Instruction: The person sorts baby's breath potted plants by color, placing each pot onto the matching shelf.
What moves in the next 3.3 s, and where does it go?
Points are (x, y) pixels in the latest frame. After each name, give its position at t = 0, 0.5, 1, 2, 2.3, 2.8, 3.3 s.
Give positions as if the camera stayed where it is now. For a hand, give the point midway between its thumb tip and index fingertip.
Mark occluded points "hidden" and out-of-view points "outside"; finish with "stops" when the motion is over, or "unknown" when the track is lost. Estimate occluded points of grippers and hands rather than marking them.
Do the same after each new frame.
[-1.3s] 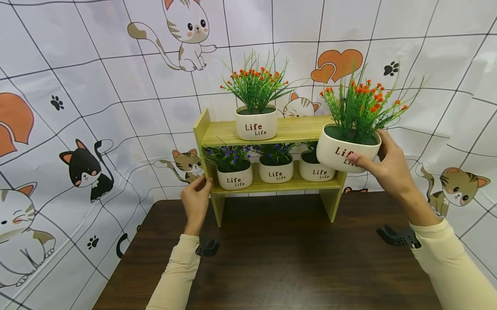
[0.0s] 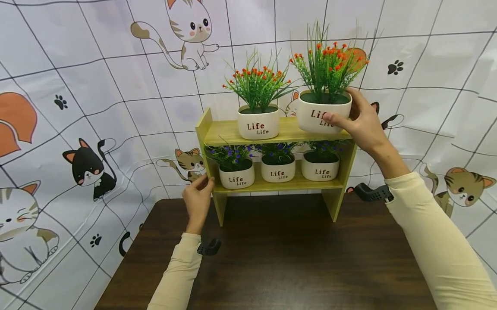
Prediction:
white pot of orange baby's breath: (324, 110) (318, 106) (309, 113) (300, 116) stops
right hand: (330, 100) (324, 97) (313, 105) (307, 109) (308, 108) (322, 108) (336, 135)

